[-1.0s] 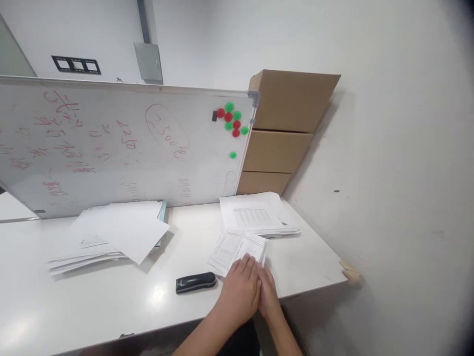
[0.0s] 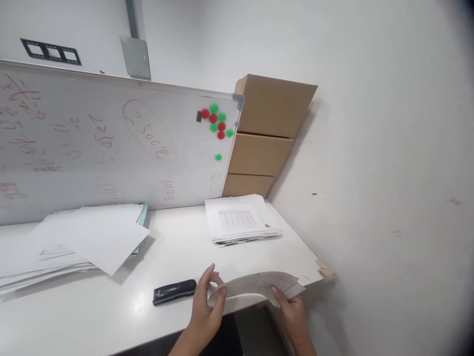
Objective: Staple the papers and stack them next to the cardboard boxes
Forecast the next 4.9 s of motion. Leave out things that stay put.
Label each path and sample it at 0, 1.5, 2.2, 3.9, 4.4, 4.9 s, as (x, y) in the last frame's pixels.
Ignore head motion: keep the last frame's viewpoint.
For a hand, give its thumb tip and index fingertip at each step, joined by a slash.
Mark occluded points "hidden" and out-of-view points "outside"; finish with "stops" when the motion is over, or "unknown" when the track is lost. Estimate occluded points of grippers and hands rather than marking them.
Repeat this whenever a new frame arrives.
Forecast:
black stapler: (175, 292) (180, 288) (184, 289) (163, 308) hidden hidden
papers printed with two tables: (256, 286) (232, 292) (224, 302) (235, 223) stops
sheet printed with a shaded table: (107, 235) (107, 235) (107, 235) (168, 263) (175, 293) (199, 276)
white paper sheet: hidden hidden hidden (77, 241) (77, 241) (106, 235)
left hand: (219, 289)/(211, 266) (191, 288)/(189, 279) (190, 291)/(202, 278) (139, 287)/(153, 271) (119, 253)/(117, 240) (132, 249)/(134, 239)
right hand: (270, 286)/(268, 282) (259, 293)/(256, 287) (252, 294)/(248, 287) (193, 259)/(193, 237) (189, 280)/(190, 270) (219, 274)/(218, 265)

